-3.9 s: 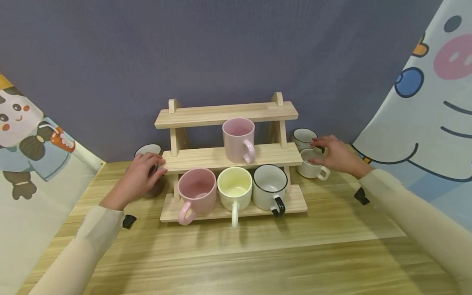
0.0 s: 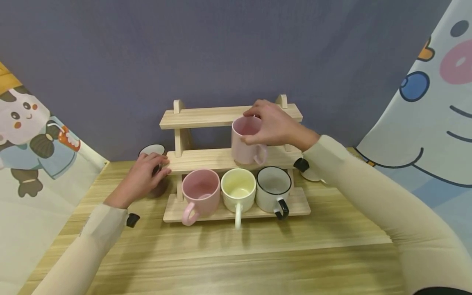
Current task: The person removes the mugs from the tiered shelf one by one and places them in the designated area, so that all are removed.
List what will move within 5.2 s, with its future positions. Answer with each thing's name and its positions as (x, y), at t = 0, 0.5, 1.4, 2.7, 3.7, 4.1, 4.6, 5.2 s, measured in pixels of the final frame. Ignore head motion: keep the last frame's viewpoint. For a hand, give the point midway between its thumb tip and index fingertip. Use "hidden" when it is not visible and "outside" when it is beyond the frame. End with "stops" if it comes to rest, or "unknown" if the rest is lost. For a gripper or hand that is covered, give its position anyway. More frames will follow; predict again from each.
tall light pink mug: (247, 139) (278, 140) (335, 163) (330, 182) (335, 179) stops
right hand: (245, 127) (278, 126) (337, 152) (330, 174) (330, 170) (313, 170) (286, 179) (270, 183)

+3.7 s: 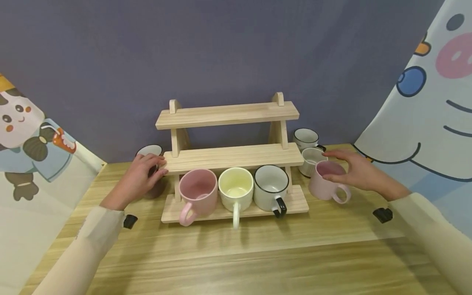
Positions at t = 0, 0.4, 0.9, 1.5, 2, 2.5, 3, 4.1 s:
large white mug with black rim and handle: (271, 188) (271, 188) (271, 188) (271, 188) (270, 189) (272, 188) (301, 187) (337, 206)
right hand: (328, 168) (311, 168) (283, 178) (268, 182) (266, 182) (272, 181) (301, 180) (339, 200)

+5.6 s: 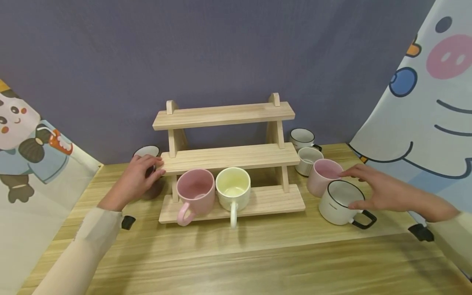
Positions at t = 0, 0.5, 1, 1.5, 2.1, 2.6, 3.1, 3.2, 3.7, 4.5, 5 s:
wide rose pink mug: (196, 192) (196, 192) (196, 192) (196, 192) (196, 192) (196, 193) (177, 195) (170, 196) (135, 204) (136, 212) (134, 205)
left hand: (163, 170) (163, 170) (163, 169) (163, 169) (199, 180) (200, 188) (177, 189) (170, 190) (134, 198) (138, 206) (130, 202)
right hand: (347, 193) (315, 165) (290, 155) stops

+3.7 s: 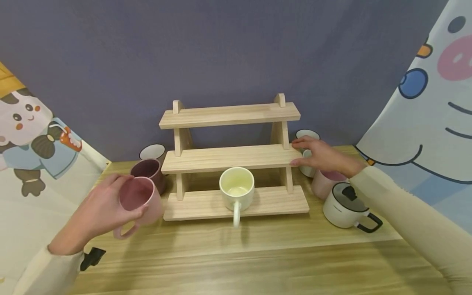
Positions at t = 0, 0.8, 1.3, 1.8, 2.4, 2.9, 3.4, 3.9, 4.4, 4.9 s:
pale yellow mug: (237, 189) (237, 189) (237, 189) (237, 189) (237, 189) (237, 189) (237, 189) (237, 190) (236, 191) (214, 194)
left hand: (139, 195) (144, 203) (136, 199) (126, 201) (150, 186) (183, 180) (228, 182) (244, 186) (242, 186) (218, 191)

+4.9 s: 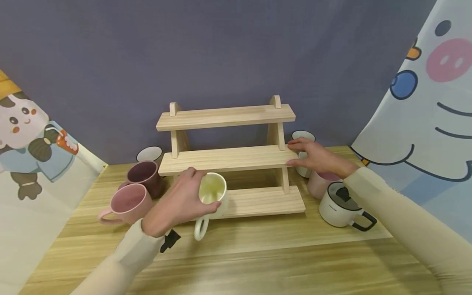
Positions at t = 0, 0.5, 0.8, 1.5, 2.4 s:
pale yellow mug: (211, 195) (179, 204) (160, 214) (130, 241) (129, 241)
left hand: (215, 192) (181, 199) (161, 210) (132, 238) (128, 238)

